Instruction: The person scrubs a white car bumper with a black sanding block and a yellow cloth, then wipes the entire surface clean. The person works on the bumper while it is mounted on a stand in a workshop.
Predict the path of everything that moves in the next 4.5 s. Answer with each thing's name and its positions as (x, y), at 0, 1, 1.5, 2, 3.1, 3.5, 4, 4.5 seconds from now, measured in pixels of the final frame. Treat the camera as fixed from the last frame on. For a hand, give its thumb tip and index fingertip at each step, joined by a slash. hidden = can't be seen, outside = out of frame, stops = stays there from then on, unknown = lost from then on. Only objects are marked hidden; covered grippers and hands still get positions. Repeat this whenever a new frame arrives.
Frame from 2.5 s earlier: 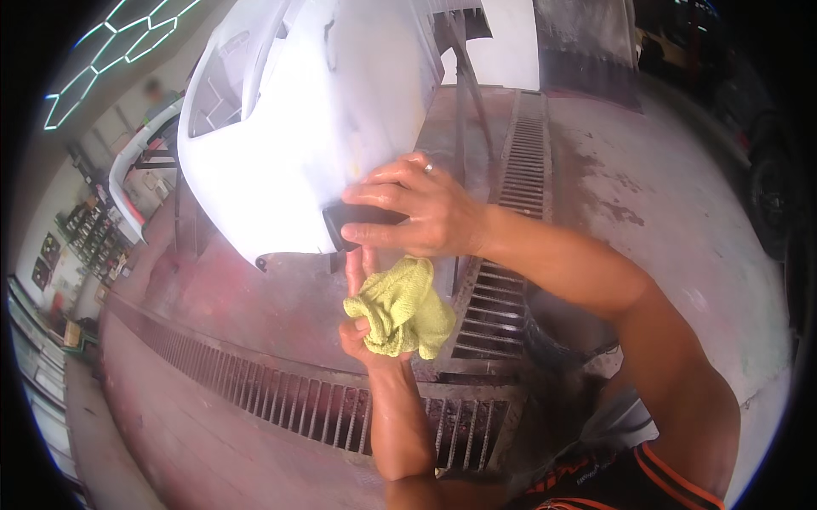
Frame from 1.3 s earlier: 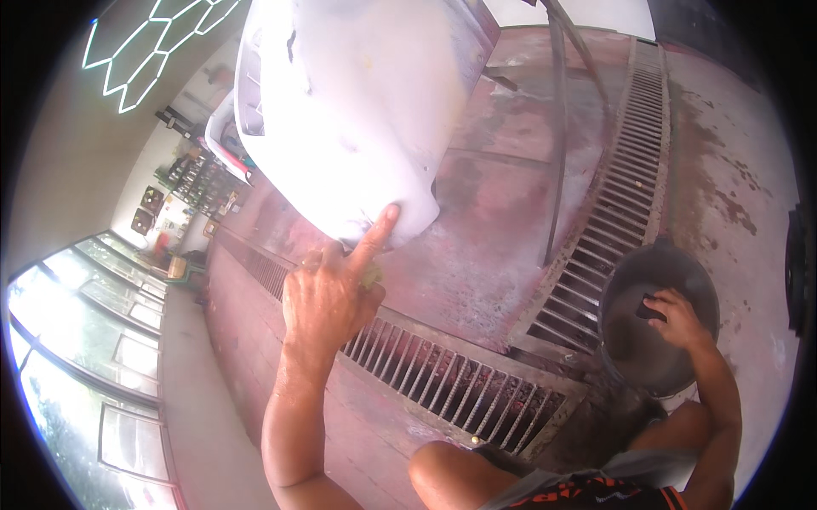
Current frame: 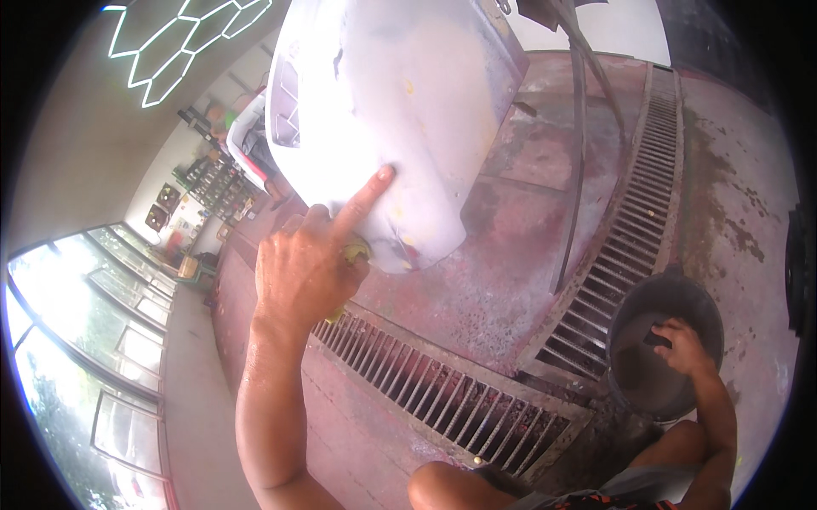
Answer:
black sanding block: (659, 338) (657, 340) (653, 347) hidden (670, 367) (573, 261) (443, 258) (426, 250)
yellow cloth: (355, 254) (292, 203) (367, 255) (401, 317) (462, 335) (516, 317) (497, 336) (488, 347)
left hand: (346, 252)/(386, 170) (298, 168)/(343, 66) (357, 263)/(400, 161) (392, 319)/(422, 249) (461, 346)/(460, 282) (509, 320)/(466, 241) (478, 333)/(458, 238) (450, 346)/(459, 232)
right hand: (660, 352)/(658, 329) (658, 354)/(656, 331) (656, 361)/(653, 336) (651, 378)/(642, 360) (662, 375)/(661, 353) (586, 286)/(563, 260) (466, 281)/(434, 265) (456, 277)/(419, 256)

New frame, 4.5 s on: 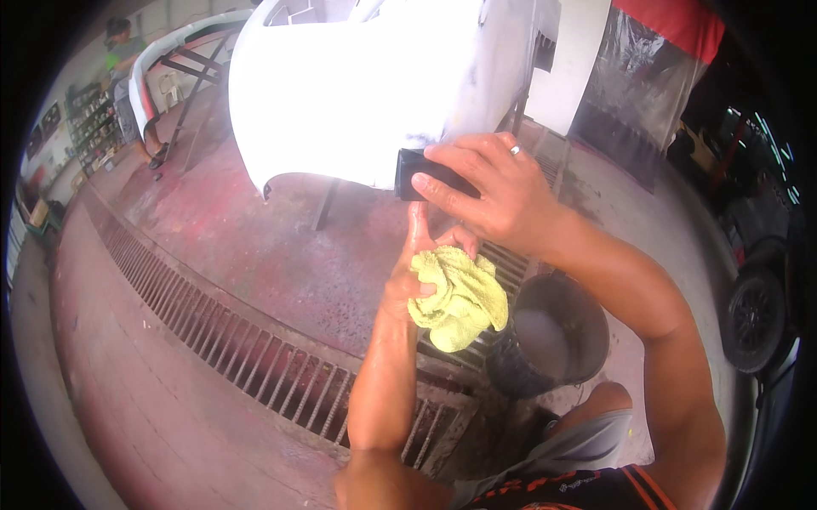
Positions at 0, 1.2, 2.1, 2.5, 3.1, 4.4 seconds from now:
black sanding block: (434, 177) (499, 167) (444, 166) (437, 123) (483, 129) (539, 97)
yellow cloth: (457, 296) (442, 305) (448, 300) (469, 296) (461, 304) (467, 294)
left hand: (435, 286)/(424, 185) (420, 291)/(417, 186) (416, 288)/(417, 186) (449, 287)/(429, 184) (442, 291)/(427, 190) (451, 283)/(428, 190)
right hand: (451, 213)/(429, 179) (493, 193)/(488, 166) (468, 172)/(452, 157) (445, 159)/(447, 115) (461, 153)/(470, 112) (516, 112)/(542, 77)

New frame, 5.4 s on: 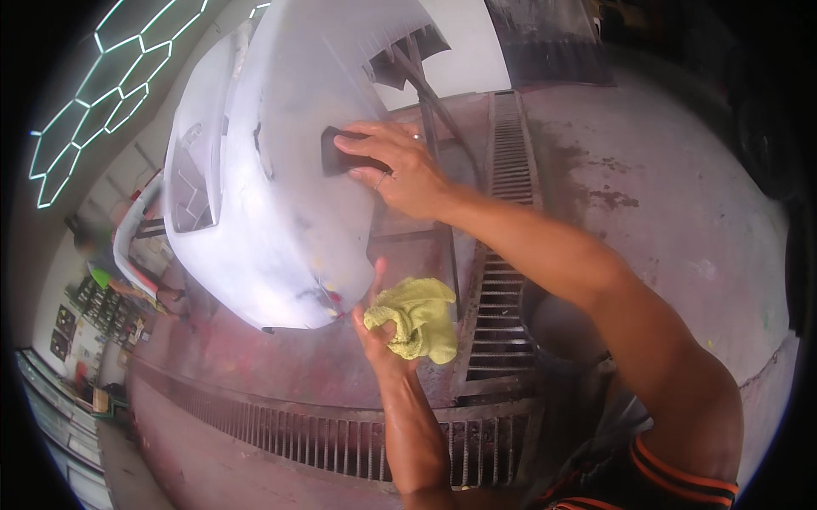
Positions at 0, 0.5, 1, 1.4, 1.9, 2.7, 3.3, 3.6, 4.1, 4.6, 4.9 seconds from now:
black sanding block: (352, 153) (560, 225) (555, 244) (552, 247) (550, 250) (533, 235) (512, 218) (360, 126) (347, 162) (344, 145) (338, 117)
yellow cloth: (414, 317) (405, 301) (379, 225) (379, 208) (386, 225) (433, 332) (406, 241) (414, 236) (417, 240) (416, 235) (415, 234)
left hand: (389, 318)/(371, 272) (415, 312)/(381, 253) (384, 226)/(347, 213) (393, 205)/(348, 203) (392, 224)/(355, 230) (403, 325)/(392, 330) (396, 241)/(373, 238) (375, 250)/(377, 226) (344, 266)/(366, 223) stops
right hand: (361, 180)/(343, 148) (563, 236)/(556, 215) (561, 251)/(552, 233) (556, 254)/(548, 235) (555, 258)/(546, 238) (566, 332)/(558, 319) (526, 233)/(502, 214) (370, 156)/(352, 107) (355, 171)/(328, 143) (351, 159)/(326, 133) (350, 156)/(322, 132)

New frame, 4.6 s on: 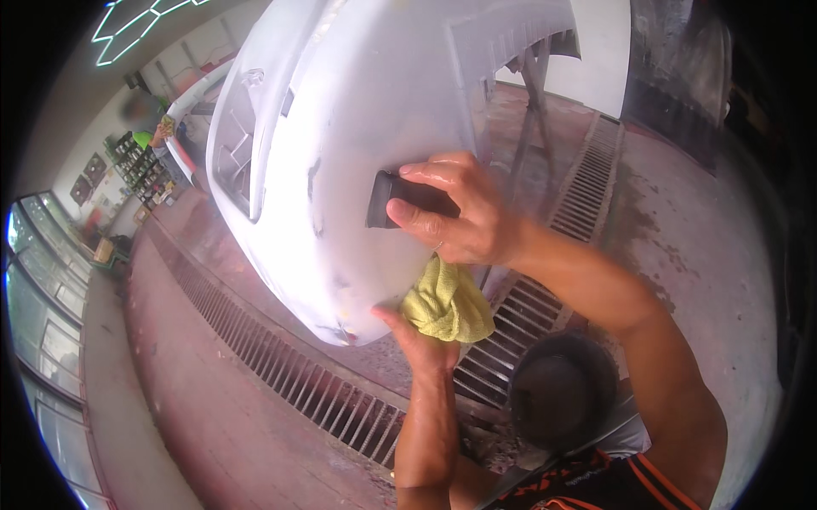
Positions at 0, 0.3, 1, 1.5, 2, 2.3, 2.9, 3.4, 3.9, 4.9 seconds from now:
black sanding block: (408, 200) (415, 161) (414, 164) (404, 170) (415, 185) (403, 159) (400, 192) (399, 193) (389, 196) (415, 197)
right hand: (413, 209)/(389, 193) (414, 207)/(384, 193) (411, 204)/(386, 186) (412, 207)/(385, 192) (414, 213)/(393, 195) (406, 204)/(383, 182) (401, 222)/(378, 203) (401, 222)/(375, 208) (398, 228)/(369, 211) (401, 220)/(386, 196)

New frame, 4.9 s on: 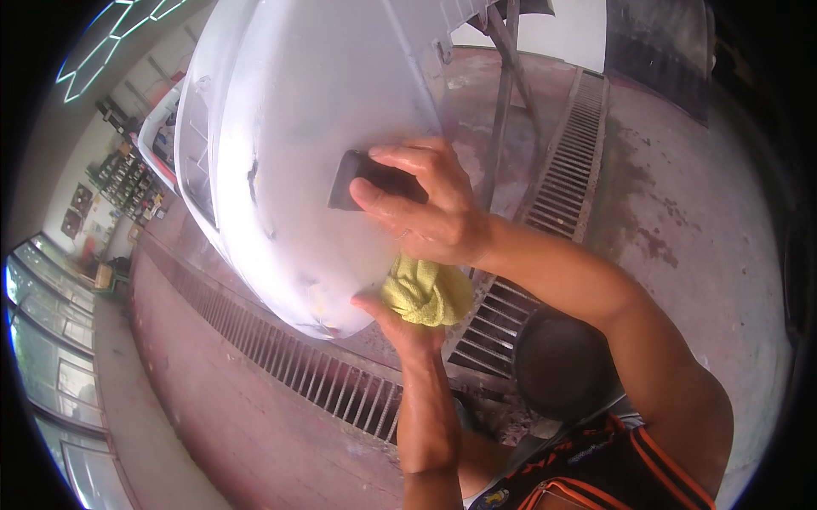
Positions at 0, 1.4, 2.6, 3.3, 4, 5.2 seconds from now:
black sanding block: (375, 181) (375, 195) (349, 160) (595, 263) (578, 279) (578, 282)
yellow cloth: (428, 291) (430, 297) (426, 285) (407, 287) (410, 267) (439, 276)
left hand: (345, 303)/(384, 241) (348, 301)/(382, 244) (348, 300)/(377, 245) (419, 282)/(389, 272) (424, 262)/(379, 261) (453, 274)/(406, 266)
right hand: (367, 206)/(339, 186) (366, 222)/(337, 202) (359, 219)/(323, 213) (593, 267)/(598, 249) (580, 285)/(583, 265) (580, 287)/(582, 266)

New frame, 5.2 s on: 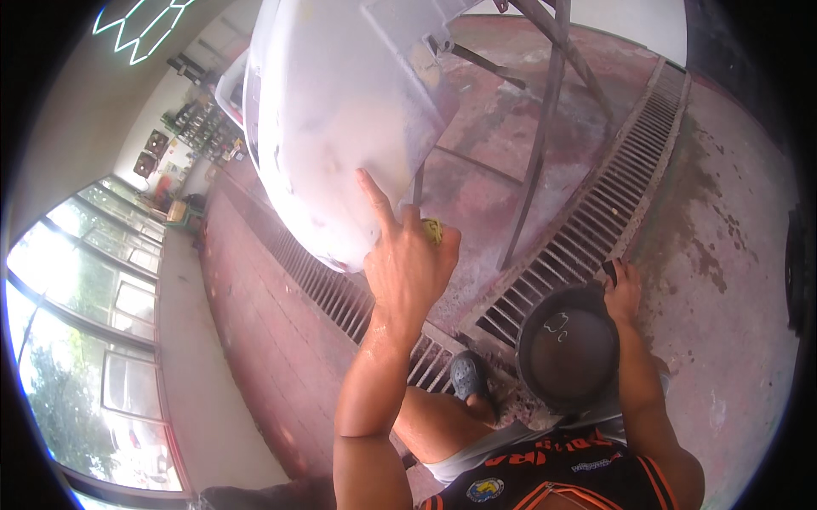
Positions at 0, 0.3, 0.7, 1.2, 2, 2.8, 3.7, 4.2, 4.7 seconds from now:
black sanding block: (610, 273) (611, 273) (612, 272) (612, 270) (596, 302) (581, 336) hidden hidden hidden
yellow cloth: (431, 231) (407, 207) (436, 260) (486, 311) (466, 300) (458, 287) (493, 291) (558, 316) (584, 316)
left hand: (441, 231)/(407, 219) (420, 208)/(385, 202) (449, 263)/(419, 256) (484, 284)/(473, 284) (443, 274)/(457, 274) (426, 268)/(446, 262) (473, 270)/(482, 266) (566, 340)/(564, 321) (572, 312)/(576, 307)
right hand: (611, 279)/(617, 258) (612, 280)/(617, 259) (614, 279)/(619, 259) (613, 278)/(619, 258) (592, 307)/(598, 287) (596, 315)/(575, 309) (555, 312)/(548, 303) (571, 285)/(544, 284) (596, 301)/(604, 293)

